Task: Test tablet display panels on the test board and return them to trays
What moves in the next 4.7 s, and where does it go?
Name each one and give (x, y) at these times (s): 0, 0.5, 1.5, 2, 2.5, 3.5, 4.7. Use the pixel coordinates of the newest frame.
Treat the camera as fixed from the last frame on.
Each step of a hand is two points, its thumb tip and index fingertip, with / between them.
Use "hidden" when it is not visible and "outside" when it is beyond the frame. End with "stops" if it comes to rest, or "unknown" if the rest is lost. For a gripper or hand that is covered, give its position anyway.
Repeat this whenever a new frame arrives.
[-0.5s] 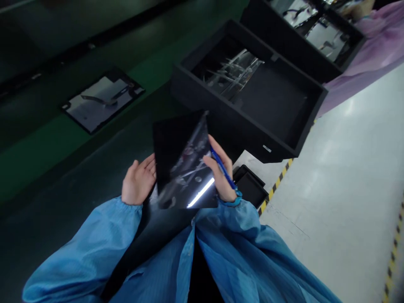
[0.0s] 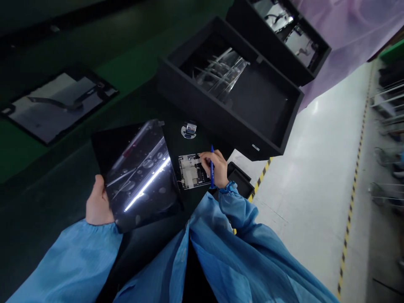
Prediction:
tablet display panel: (138, 174) (143, 176) (140, 172) (152, 172) (152, 171) (143, 175) (148, 173)
blue pen: (212, 167) (211, 168) (179, 183) (188, 143) (198, 176) (157, 136) (167, 124)
clear protective film: hidden hidden hidden (147, 172) (140, 171) (70, 182) (80, 171)
left hand: (104, 176)/(101, 174) (107, 173)/(119, 167) (105, 174)/(124, 169) (113, 174)/(135, 168) (111, 174)/(135, 167) (115, 174)/(137, 167) (110, 171)/(132, 164)
right hand: (205, 156)/(202, 160) (203, 157)/(202, 163) (162, 182)/(174, 148) (170, 128)/(176, 137) (177, 171)/(179, 173) (145, 158)/(127, 107) (149, 115)/(142, 110)

